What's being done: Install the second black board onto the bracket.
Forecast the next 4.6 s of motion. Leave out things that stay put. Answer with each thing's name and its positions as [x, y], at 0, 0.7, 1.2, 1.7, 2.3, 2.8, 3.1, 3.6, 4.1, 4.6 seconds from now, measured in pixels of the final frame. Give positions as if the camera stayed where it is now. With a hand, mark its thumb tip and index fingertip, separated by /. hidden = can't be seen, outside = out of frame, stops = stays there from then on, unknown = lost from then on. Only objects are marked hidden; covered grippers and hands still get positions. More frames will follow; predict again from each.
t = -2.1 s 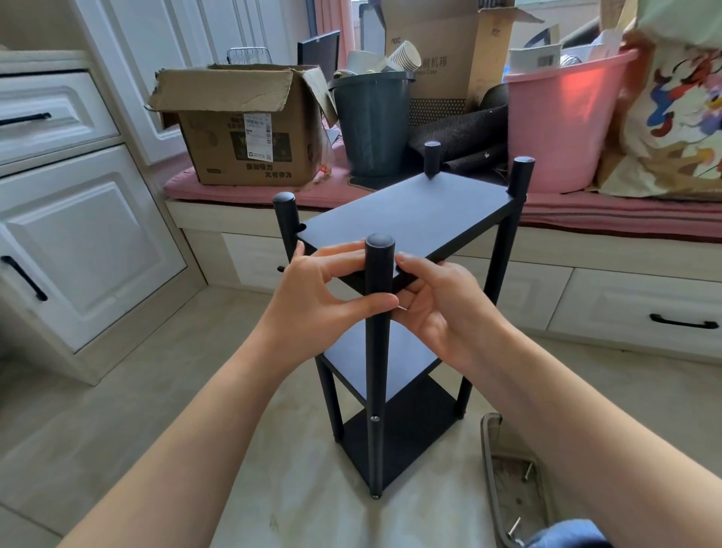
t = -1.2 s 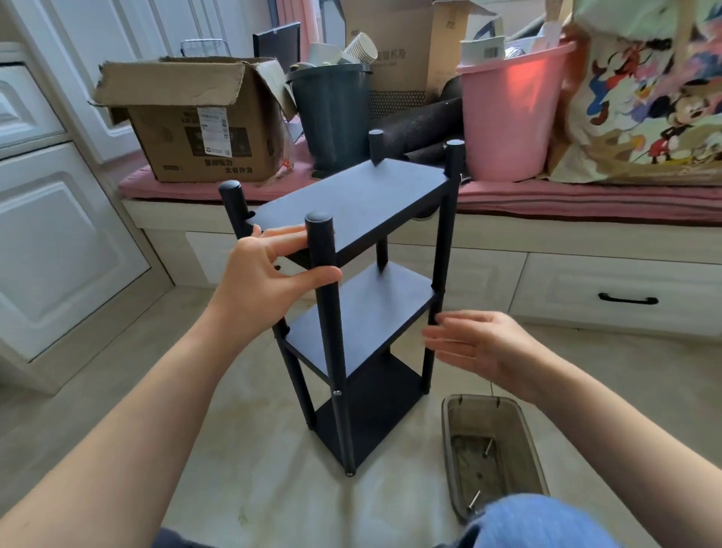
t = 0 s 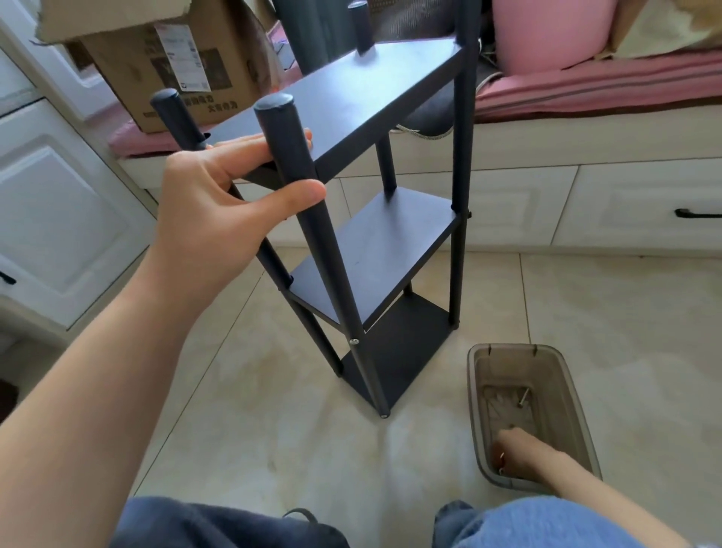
black three-tier shelf rack: [375, 251] [365, 248] [314, 259] [201, 278] [146, 265] [197, 327] [217, 355] [218, 370] [227, 370] [215, 370]
left hand: [323, 173]/[310, 129] [324, 178]/[312, 127] [297, 185]/[273, 132] [166, 195]/[148, 147] [43, 167]/[36, 150] [37, 337]/[51, 332] [79, 403]/[89, 396] [104, 442]/[114, 435] [118, 456]/[128, 441] [113, 450]/[133, 444]
right hand: [508, 468]/[500, 468] [509, 455]/[503, 460] [472, 370]/[467, 363] [319, 291]/[313, 304] [182, 259]/[189, 276] [191, 343]/[200, 349] [193, 374]/[200, 380] [153, 426]/[153, 428] [155, 437]/[149, 438] [144, 447]/[144, 443]

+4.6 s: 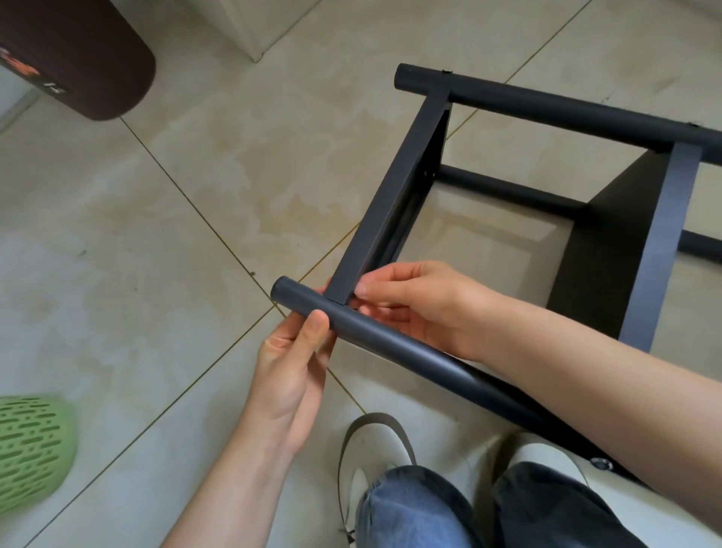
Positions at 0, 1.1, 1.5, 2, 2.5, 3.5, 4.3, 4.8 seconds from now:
black three-tier shelf rack: [620, 266] [594, 260] stops
right hand: [350, 297]/[354, 293] [341, 308]/[350, 311] [340, 306]/[335, 313] [339, 305]/[336, 317] [341, 305]/[339, 316] [340, 302]/[327, 312] [336, 297]/[332, 316] [329, 299]/[325, 314]

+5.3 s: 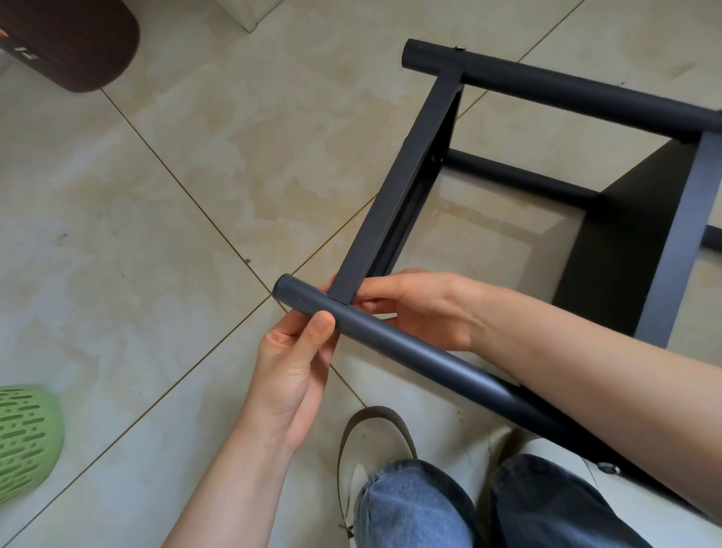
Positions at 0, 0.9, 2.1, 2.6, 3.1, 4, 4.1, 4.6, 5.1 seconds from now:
black three-tier shelf rack: [631, 258] [631, 257] [630, 256] [633, 257] [643, 267] hidden hidden hidden hidden
right hand: [334, 290]/[321, 300] [337, 288]/[350, 311] [347, 296]/[332, 305] [348, 297]/[349, 305] [359, 257]/[355, 259] unknown

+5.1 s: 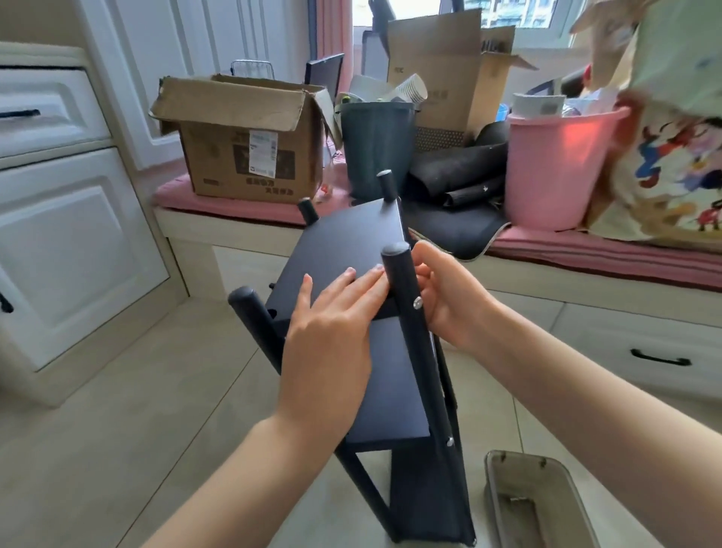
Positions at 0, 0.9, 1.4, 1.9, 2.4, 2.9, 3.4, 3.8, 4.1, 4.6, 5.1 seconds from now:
black three-tier shelf rack: [384, 379] [476, 383] [505, 388] [493, 400] [385, 387] [375, 400] [369, 398] [380, 404] [405, 413] [405, 396] [392, 399]
left hand: [357, 321]/[387, 270] [495, 315]/[476, 270] [469, 286]/[473, 300] [463, 300]/[475, 322] [442, 293]/[434, 293] [446, 307]/[437, 306] [446, 303]/[437, 304] [464, 322]/[399, 304] [441, 353]/[401, 274] [401, 308]/[434, 273] [406, 313]/[434, 282]
right hand: [399, 264]/[398, 271] [552, 280]/[588, 300] [580, 288]/[595, 295] [601, 282]/[571, 304] [526, 287]/[519, 271] [480, 311]/[481, 284] [480, 310]/[483, 288] [480, 305]/[481, 283] [490, 300]/[491, 277] [496, 313]/[493, 274] [496, 306]/[488, 268]

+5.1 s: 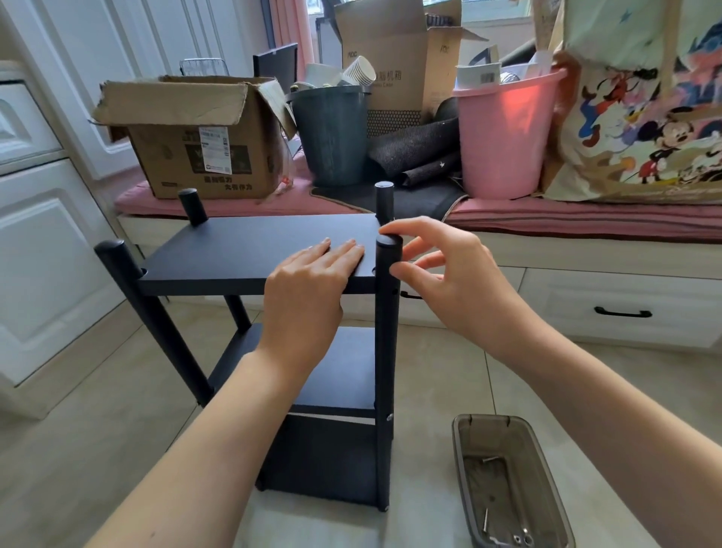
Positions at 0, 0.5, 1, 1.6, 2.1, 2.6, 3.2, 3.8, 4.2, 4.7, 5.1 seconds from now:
black three-tier shelf rack: [307, 364] [329, 365] [357, 379] [373, 368] [371, 365] [338, 377] [307, 399] [315, 397] [310, 402] [307, 402] [303, 403]
long silver screw: [485, 520] [485, 520] [485, 520] [485, 520] [486, 488] [486, 455] [430, 319] [416, 358] [412, 356] [404, 358] [402, 351]
left hand: [326, 284]/[349, 252] [360, 292]/[368, 255] [396, 275]/[375, 273] [399, 276]/[378, 267] [408, 279]/[381, 262] [410, 286]/[381, 276] [421, 333]/[389, 284] [360, 313]/[367, 269] [363, 313]/[370, 273] stops
right hand: [391, 265]/[378, 230] [449, 289]/[445, 262] [486, 456]/[485, 450] [494, 515]/[494, 511] [481, 504]/[479, 501] [485, 462]/[495, 468] [436, 320]/[447, 320] [433, 376]/[434, 363] [431, 371]/[431, 356] [417, 366]/[418, 353] [414, 358]/[415, 343]

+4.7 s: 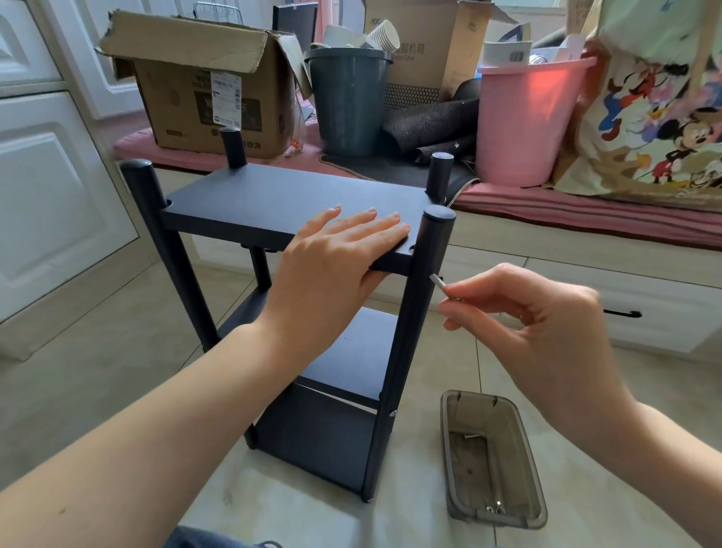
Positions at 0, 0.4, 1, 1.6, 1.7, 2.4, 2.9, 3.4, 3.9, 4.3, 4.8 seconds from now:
long silver screw: [442, 286] [438, 282] [436, 281] [432, 281] [432, 281] [430, 277] [429, 277] [432, 275] stops
left hand: [383, 265]/[393, 223] [383, 265]/[394, 223] [383, 263]/[396, 224] [383, 263]/[394, 223] [382, 265]/[393, 224] [382, 265]/[394, 225] [381, 262]/[393, 224] [384, 265]/[395, 224] [388, 279]/[398, 223] [381, 229]/[378, 286] [402, 242]/[406, 254]
right hand: [442, 309]/[445, 295] [437, 303]/[441, 288] [438, 295]/[446, 280] [431, 295]/[442, 284] [433, 295]/[445, 287] [435, 296]/[444, 289] [434, 294]/[443, 285] [422, 288]/[445, 283] [418, 277]/[438, 286] [419, 289]/[443, 280] [427, 286]/[443, 284]

